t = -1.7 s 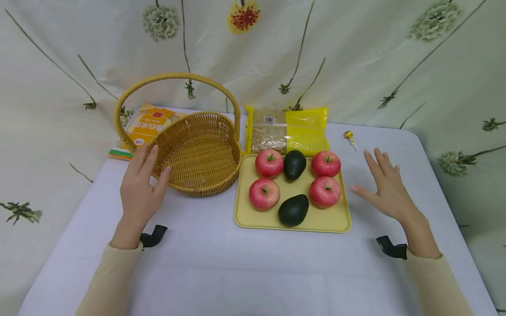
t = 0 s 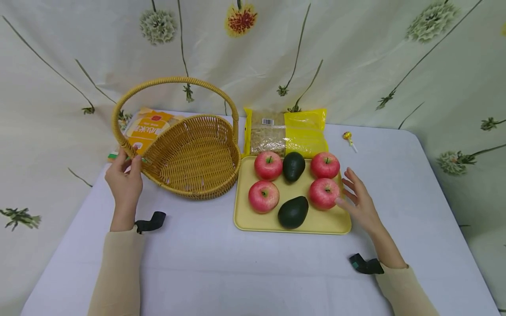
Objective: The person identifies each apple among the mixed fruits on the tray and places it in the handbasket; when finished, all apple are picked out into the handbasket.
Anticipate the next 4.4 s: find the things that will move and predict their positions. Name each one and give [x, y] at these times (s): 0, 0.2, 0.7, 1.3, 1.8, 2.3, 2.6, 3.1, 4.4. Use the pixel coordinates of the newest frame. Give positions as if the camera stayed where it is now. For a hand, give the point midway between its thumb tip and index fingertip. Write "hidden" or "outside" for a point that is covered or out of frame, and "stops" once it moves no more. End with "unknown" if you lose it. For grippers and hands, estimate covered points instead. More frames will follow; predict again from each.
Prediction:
red apple: [324, 194] [324, 194] [324, 194] [324, 194] [324, 194] [324, 194] [326, 193] [317, 180] [203, 144]
right hand: [331, 183] [325, 186] [319, 190] [317, 190] [316, 191] [315, 192] [317, 191] [308, 178] [193, 144]

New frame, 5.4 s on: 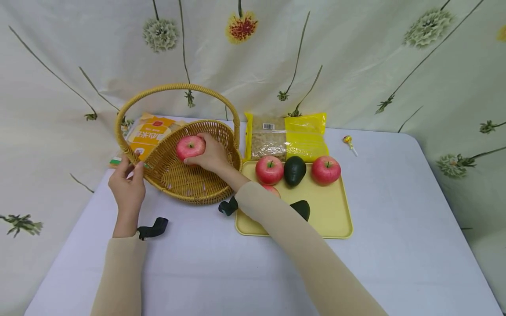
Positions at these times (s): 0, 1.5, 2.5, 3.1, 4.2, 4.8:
right hand: [182, 147] [183, 151] [180, 149] [229, 163] [337, 153] [334, 154]

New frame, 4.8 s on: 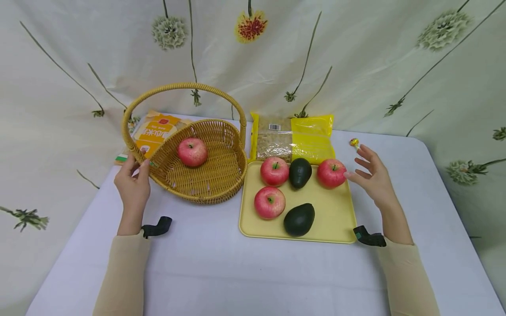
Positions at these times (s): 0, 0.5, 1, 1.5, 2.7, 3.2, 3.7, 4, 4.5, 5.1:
red apple: [332, 174] [332, 174] [332, 174] [332, 174] [332, 173] [332, 174] [335, 172] [337, 168] [321, 158] [250, 153]
right hand: [341, 157] [334, 161] [331, 164] [328, 166] [324, 171] [324, 171] [326, 170] [329, 165] [314, 157] [243, 153]

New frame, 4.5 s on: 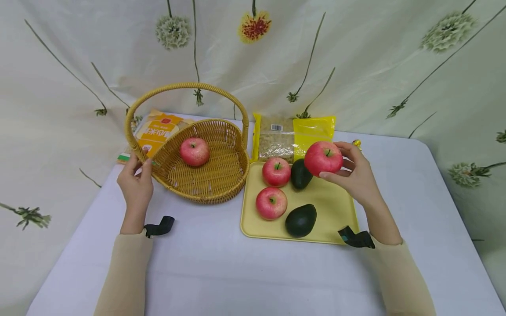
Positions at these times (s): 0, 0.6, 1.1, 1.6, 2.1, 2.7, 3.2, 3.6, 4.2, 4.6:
red apple: [323, 159] [253, 154] [222, 147] [214, 145] stops
right hand: [317, 158] [245, 153] [212, 145] [206, 142] [208, 144] stops

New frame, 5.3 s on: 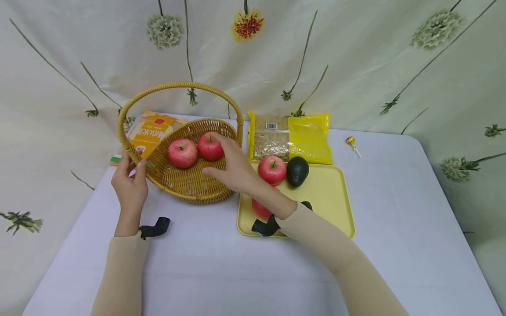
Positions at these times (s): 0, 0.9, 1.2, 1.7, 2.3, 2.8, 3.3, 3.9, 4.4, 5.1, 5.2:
red apple: [261, 208] [261, 208] [261, 208] [261, 208] [261, 208] [261, 208] [267, 201] [268, 200] [268, 200] [276, 178] [274, 172]
right hand: [197, 151] [269, 171] [275, 175] [270, 183] [265, 189] [259, 195] [258, 199] [257, 200] [258, 199] [266, 177] [264, 172]

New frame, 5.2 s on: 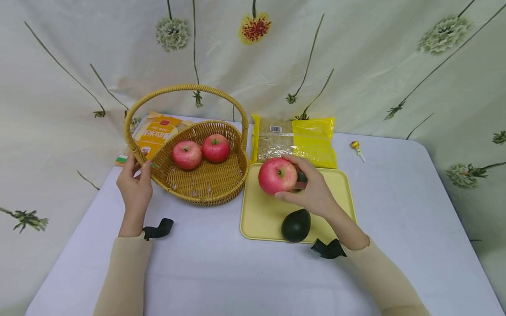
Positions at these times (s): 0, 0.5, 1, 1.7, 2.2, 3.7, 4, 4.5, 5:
red apple: [277, 176] [242, 158] [206, 158] [190, 172] [188, 176] [186, 180] stops
right hand: [268, 176] [231, 155] [195, 155] [179, 166] [178, 172] [181, 169] [188, 169] [237, 161] [269, 151]

